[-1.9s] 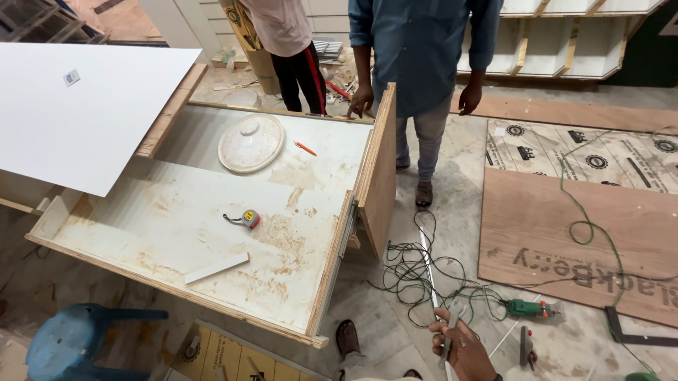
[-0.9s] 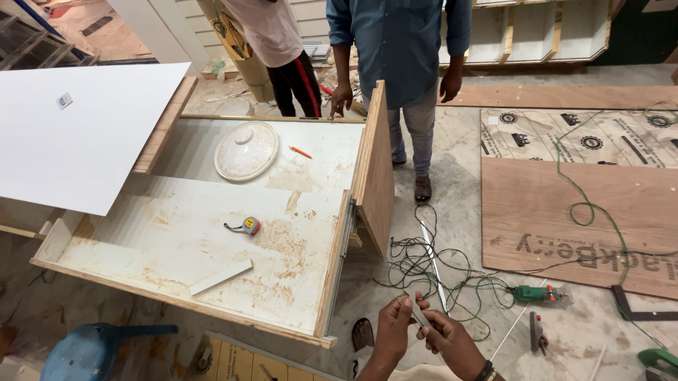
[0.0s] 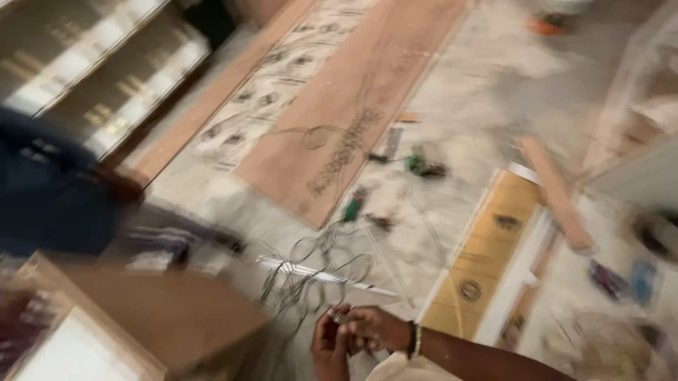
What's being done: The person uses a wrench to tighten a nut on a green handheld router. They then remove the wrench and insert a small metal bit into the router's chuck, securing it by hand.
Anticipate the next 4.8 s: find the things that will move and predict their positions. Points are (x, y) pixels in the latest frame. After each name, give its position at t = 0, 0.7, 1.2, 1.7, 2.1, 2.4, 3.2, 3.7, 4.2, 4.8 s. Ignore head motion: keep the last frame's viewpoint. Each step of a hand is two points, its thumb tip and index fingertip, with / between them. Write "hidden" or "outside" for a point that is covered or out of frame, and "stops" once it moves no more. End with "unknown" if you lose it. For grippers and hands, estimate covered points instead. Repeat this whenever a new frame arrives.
large flat steel wrench: (338, 316) (508, 315) (612, 307) (630, 305) (646, 292) (650, 299) (677, 254) (605, 239) (563, 312) hidden
small metal router bit: hidden outside outside outside outside hidden hidden hidden (600, 276) (522, 257)
left hand: (343, 322)/(336, 307) (500, 314)/(498, 294) (595, 304)/(607, 300) (627, 291)/(638, 297) (649, 279)/(659, 289) (655, 292)/(658, 305) outside (605, 236)/(613, 245) (553, 303)/(566, 307) (443, 309)/(447, 308)
right hand: (350, 324)/(345, 328) (517, 336)/(505, 336) (648, 339)/(639, 345) outside outside outside outside outside (633, 261)/(623, 262) (432, 229)/(433, 232)

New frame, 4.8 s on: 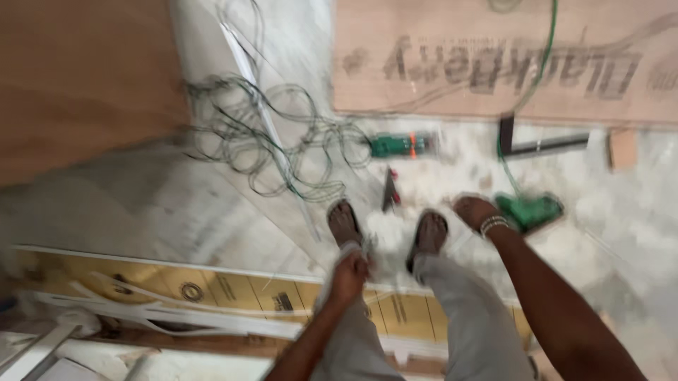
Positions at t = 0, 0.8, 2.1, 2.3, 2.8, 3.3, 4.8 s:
large flat steel wrench: hidden hidden (473, 191) (476, 184) (485, 198) (474, 203) (461, 192)
small flat steel wrench: hidden hidden (457, 192) (454, 186) (449, 180) (445, 191) hidden
green handheld router: (400, 145) (400, 145) (400, 145) (400, 145) (425, 201) (421, 203) (407, 196)
small metal router bit: (476, 326) (456, 232) stops
left hand: (365, 258)/(370, 261) (439, 215)/(438, 214) (462, 188)/(461, 190) (459, 181)/(455, 185) (456, 185)/(443, 184) (454, 185)/(443, 185) (450, 188)/(446, 187)
right hand: (457, 207)/(455, 208) (476, 204)/(473, 193) (463, 201)/(465, 207) (474, 194)/(464, 198) (481, 198)/(474, 200) (466, 204)/(464, 205) (454, 193)/(455, 195)

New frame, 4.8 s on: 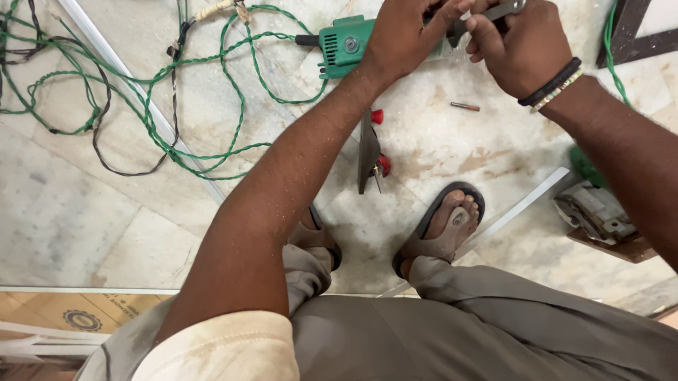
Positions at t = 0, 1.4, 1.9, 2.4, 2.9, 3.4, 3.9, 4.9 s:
large flat steel wrench: (490, 15) hidden (494, 56) hidden hidden hidden hidden (522, 109)
green handheld router: (362, 47) (376, 64) (380, 64) (387, 59) (393, 45) (389, 50) stops
left hand: (465, 7)/(450, 10) outside outside outside outside outside outside outside
right hand: (474, 19)/(473, 26) (518, 7)/(491, 21) (622, 55)/(568, 79) (494, 85)/(506, 95) (487, 122)/(495, 94) (470, 106)/(495, 36) (472, 100)/(497, 22) (523, 117)/(536, 99)

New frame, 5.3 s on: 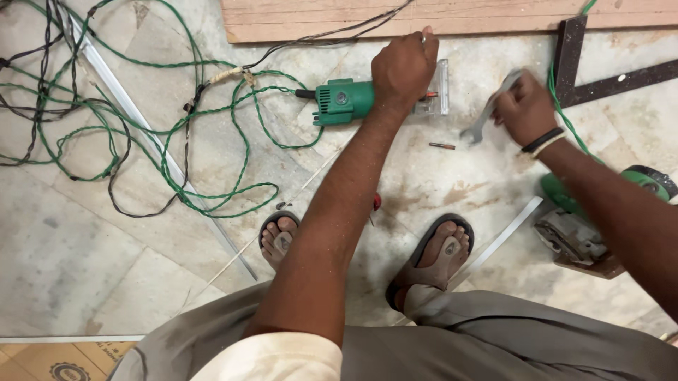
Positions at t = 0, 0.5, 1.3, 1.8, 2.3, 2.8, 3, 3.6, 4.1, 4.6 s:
large flat steel wrench: (488, 109) (448, 71) (448, 75) (443, 69) (456, 58) (454, 74) (458, 67) (443, 87) (444, 84) (459, 85)
small flat steel wrench: (424, 39) (427, 44) (430, 39) (431, 40) (433, 41) (438, 34) (437, 41) (427, 46) hidden hidden
green handheld router: (357, 99) (358, 100) (362, 100) (360, 99) (363, 95) (369, 97) (365, 102) (357, 105) (358, 114) (365, 116)
left hand: (431, 31)/(421, 52) (434, 33)/(427, 55) (437, 31)/(429, 53) (439, 31)/(429, 51) (440, 31)/(431, 52) (446, 28)/(435, 49) (443, 34)/(434, 55) (441, 37)/(427, 55) (437, 44)/(428, 59) (436, 56)/(425, 65)
right hand: (503, 92)/(507, 92) (455, 53)/(461, 64) (458, 63)/(468, 72) (448, 52)/(454, 62) (445, 63)/(453, 58) (476, 38)/(462, 47) (481, 49)/(460, 58) (489, 46)/(461, 57) (476, 45)/(460, 57) (489, 68)/(471, 79)

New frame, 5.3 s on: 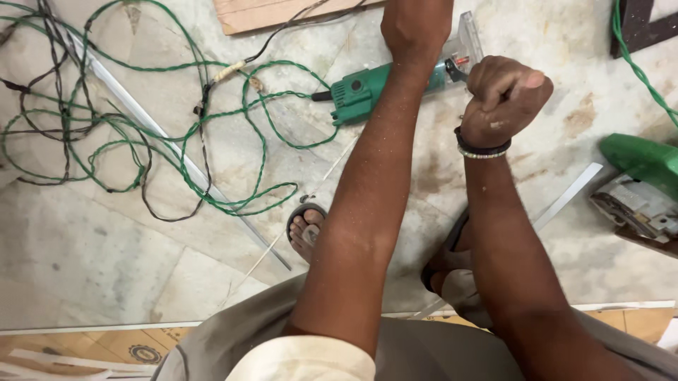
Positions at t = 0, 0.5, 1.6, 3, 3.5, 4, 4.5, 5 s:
large flat steel wrench: (459, 73) (461, 93) hidden (541, 70) stops
small flat steel wrench: hidden outside (427, 22) hidden hidden hidden hidden hidden
green handheld router: (373, 90) (375, 94) (402, 69) (388, 78) (386, 81) (388, 83) (370, 84) (365, 85)
left hand: outside outside (443, 11)/(422, 20) outside outside outside/(484, 16) (467, 18)/(472, 3) (455, 17)/(452, 14)
right hand: (539, 81)/(496, 108) (562, 70)/(500, 100) (465, 89)/(462, 61) (461, 103)/(472, 66) (461, 105)/(473, 71) (462, 103)/(468, 68) (457, 106)/(466, 74) (456, 109)/(464, 79)

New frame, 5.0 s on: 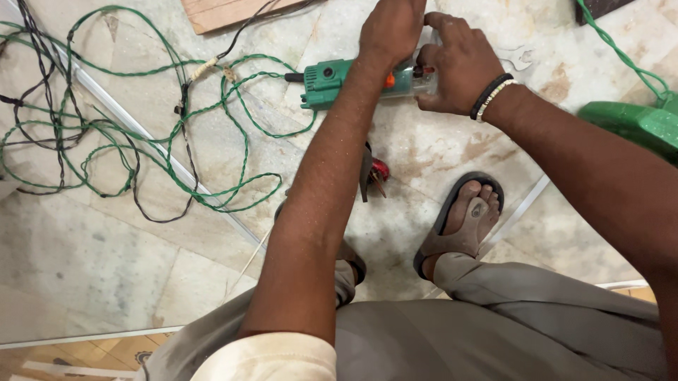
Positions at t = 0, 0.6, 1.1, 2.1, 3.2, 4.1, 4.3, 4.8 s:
left hand: (418, 9)/(415, 6) (421, 19)/(417, 9) (420, 7)/(416, 1) (422, 5)/(417, 1) (426, 2)/outside (425, 4)/outside outside outside

